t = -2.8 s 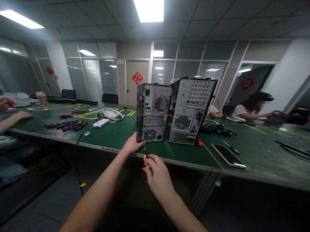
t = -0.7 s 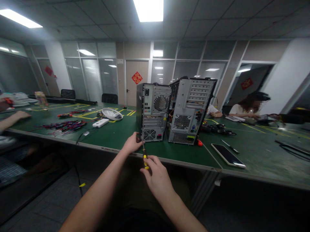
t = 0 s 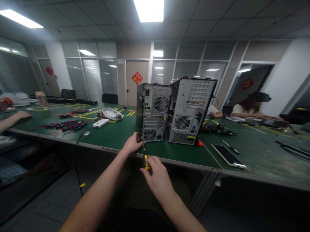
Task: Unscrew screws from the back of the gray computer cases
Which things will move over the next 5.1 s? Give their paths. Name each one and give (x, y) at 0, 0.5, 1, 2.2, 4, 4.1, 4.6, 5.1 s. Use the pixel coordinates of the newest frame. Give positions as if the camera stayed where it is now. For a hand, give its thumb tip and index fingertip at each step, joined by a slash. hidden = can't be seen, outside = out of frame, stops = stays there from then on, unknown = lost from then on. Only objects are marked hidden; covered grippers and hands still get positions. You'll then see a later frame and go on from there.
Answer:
black and yellow screwdriver: (146, 158) (146, 158) (147, 156) (147, 157) (162, 147) stops
left hand: (144, 142)/(140, 135) (144, 142)/(140, 135) (144, 142)/(140, 135) (138, 139)/(137, 133) unknown
right hand: (143, 169)/(142, 162) (142, 166)/(144, 162) (145, 166)/(143, 157) (146, 166)/(144, 157) (168, 155)/(164, 149) (170, 155)/(166, 148) (170, 156)/(163, 148) (171, 156)/(163, 148)

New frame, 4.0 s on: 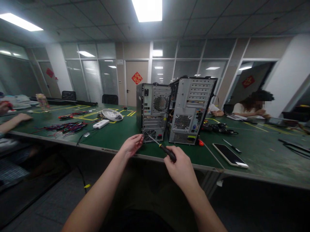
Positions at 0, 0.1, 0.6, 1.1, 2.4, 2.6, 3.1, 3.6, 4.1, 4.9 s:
black and yellow screwdriver: (162, 147) (163, 146) (161, 146) (161, 147) (161, 150) (160, 150) (160, 151) (160, 150) (165, 149) (171, 148)
right hand: (169, 156)/(165, 149) (171, 156)/(166, 149) (170, 156)/(163, 148) (171, 156)/(163, 148) (164, 157)/(160, 150) (164, 157)/(160, 151) (164, 157)/(160, 150) (164, 157)/(160, 150) (167, 153)/(165, 150) (173, 152)/(172, 149)

